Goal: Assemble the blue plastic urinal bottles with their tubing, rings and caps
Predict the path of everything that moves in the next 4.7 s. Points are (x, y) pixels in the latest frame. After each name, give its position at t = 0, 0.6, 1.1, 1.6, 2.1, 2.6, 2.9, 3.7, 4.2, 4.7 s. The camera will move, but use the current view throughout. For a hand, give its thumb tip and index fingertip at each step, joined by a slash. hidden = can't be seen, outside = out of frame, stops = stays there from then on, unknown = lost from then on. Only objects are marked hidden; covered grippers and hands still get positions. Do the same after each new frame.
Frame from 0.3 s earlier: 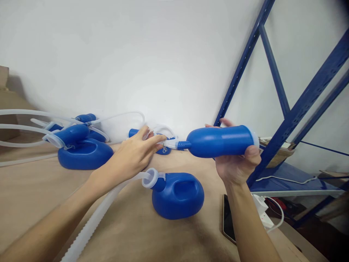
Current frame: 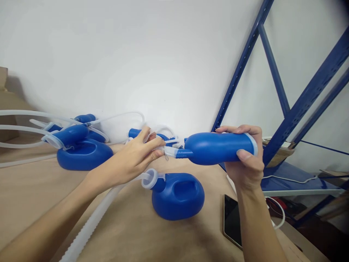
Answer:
blue urinal receiver cup: (218, 148) (223, 154) (214, 153) (212, 157) (219, 148) (225, 142) (220, 142) (216, 143) (212, 146) (210, 148)
white corrugated tube: (95, 217) (94, 221) (96, 224) (99, 235) (94, 232) (98, 229) (104, 231) (107, 228) (104, 230) (102, 230)
translucent cap with strap: (164, 138) (163, 141) (166, 146) (172, 158) (165, 143) (154, 138) (154, 139) (154, 166) (153, 170) (152, 169)
metal wire clamp ring: (166, 155) (165, 166) (169, 167) (176, 174) (173, 160) (172, 138) (167, 137) (165, 137) stops
left hand: (163, 149)/(164, 150) (161, 158)/(155, 163) (166, 162)/(160, 166) (174, 172)/(166, 168) (174, 162)/(169, 148) (174, 146)/(176, 148) (169, 142)/(172, 152) (167, 140)/(170, 155) (166, 140)/(160, 160) (165, 139)/(160, 160)
right hand: (234, 149)/(238, 133) (238, 156)/(242, 148) (230, 149)/(229, 144) (224, 147)/(223, 142) (235, 140)/(232, 132) (244, 142)/(247, 131) (236, 144)/(241, 131) (228, 148)/(238, 134) (216, 159)/(232, 146) (213, 163)/(224, 155)

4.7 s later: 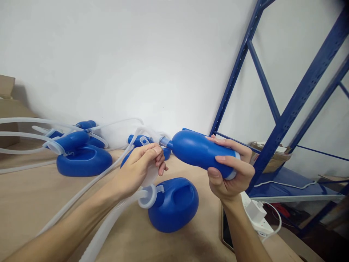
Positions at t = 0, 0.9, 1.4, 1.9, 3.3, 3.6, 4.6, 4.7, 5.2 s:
blue urinal receiver cup: (203, 153) (179, 178) (179, 192) (181, 178) (166, 167) (168, 167) (166, 169) stops
white corrugated tube: (104, 229) (95, 256) (73, 205) (106, 226) (102, 225) (103, 227) (104, 224) (104, 225) (102, 227)
translucent cap with strap: (150, 173) (150, 167) hidden hidden (191, 168) (191, 168) (186, 173) (184, 174) (183, 176)
left hand: (163, 145)/(158, 164) (159, 168)/(150, 117) unknown
right hand: (206, 166)/(215, 159) (170, 204)/(175, 162) (151, 196)/(163, 160) unknown

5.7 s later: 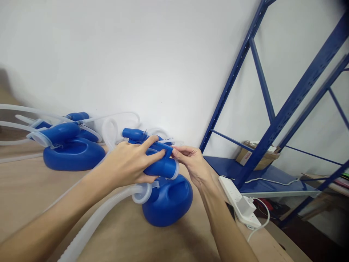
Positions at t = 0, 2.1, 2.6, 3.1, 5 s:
blue urinal bottle: (167, 202) (167, 202) (167, 202) hidden (229, 162)
blue urinal receiver cup: (159, 164) hidden hidden (159, 182) (249, 130)
white corrugated tube: (92, 222) hidden hidden (87, 218) (104, 193)
translucent cap with strap: (175, 170) hidden hidden (172, 205) (266, 143)

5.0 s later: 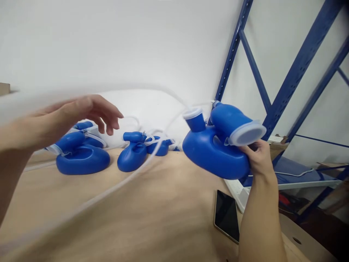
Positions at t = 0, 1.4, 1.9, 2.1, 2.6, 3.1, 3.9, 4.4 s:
blue urinal bottle: (216, 154) (205, 162) stops
blue urinal receiver cup: (233, 122) (206, 140) (204, 146) stops
white corrugated tube: (109, 193) (173, 107) (169, 112) stops
translucent cap with strap: (248, 133) (197, 141) (198, 147) stops
blue urinal bottle: (158, 147) (158, 147) (158, 147) (158, 147) (158, 147) (158, 147) (156, 147) (157, 160)
right hand: (231, 143)/(235, 140) (209, 149)/(214, 151) (211, 149)/(219, 147) (209, 139)/(212, 139) (197, 140)/(197, 142) (183, 159)/(181, 156) (166, 139)/(172, 137) (169, 155)/(175, 151)

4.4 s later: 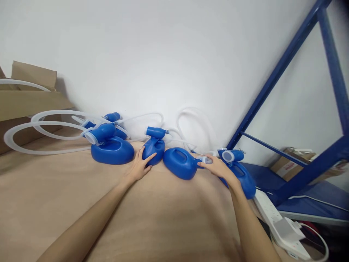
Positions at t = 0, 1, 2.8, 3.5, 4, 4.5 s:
blue urinal bottle: (181, 163) (183, 228) (193, 192) (194, 196) (194, 201) (178, 201)
blue urinal receiver cup: hidden (197, 153) (217, 137) (214, 178) outside (228, 207)
white corrugated tube: (185, 142) (217, 165) (204, 115) (202, 141) (215, 172) (198, 141)
left hand: (149, 165)/(156, 153) (149, 164)/(154, 154) (200, 114)/(194, 113) (186, 131)/(177, 127) (182, 133)/(178, 129) (169, 121)/(165, 127)
right hand: (197, 162)/(201, 157) (229, 226)/(224, 199) (220, 173)/(221, 168) (217, 168)/(217, 158) (223, 174)/(224, 165) (217, 181)/(210, 167)

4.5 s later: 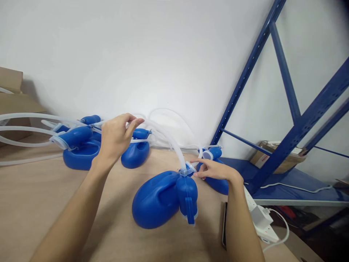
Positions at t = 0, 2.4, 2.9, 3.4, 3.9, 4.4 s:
blue urinal bottle: (157, 199) (172, 174) stops
blue urinal receiver cup: (187, 195) (184, 151) stops
white corrugated tube: (166, 136) (178, 132) stops
blue urinal bottle: (82, 156) (82, 156) (95, 153) (106, 174) (150, 215) (146, 209)
blue urinal receiver cup: (75, 136) (75, 136) (81, 135) (96, 148) (144, 171) (147, 164)
white corrugated tube: (27, 116) (27, 116) outside outside (11, 125) hidden
left hand: (139, 118)/(137, 124) (132, 156)/(128, 150) (107, 153)/(102, 146) (105, 187)/(113, 169) (132, 237)/(151, 210) (135, 174)/(143, 156)
right hand: (194, 175)/(190, 163) (200, 158)/(198, 154) (206, 166)/(207, 157) (110, 247)/(105, 187) (131, 186)/(131, 162) (138, 173)/(138, 156)

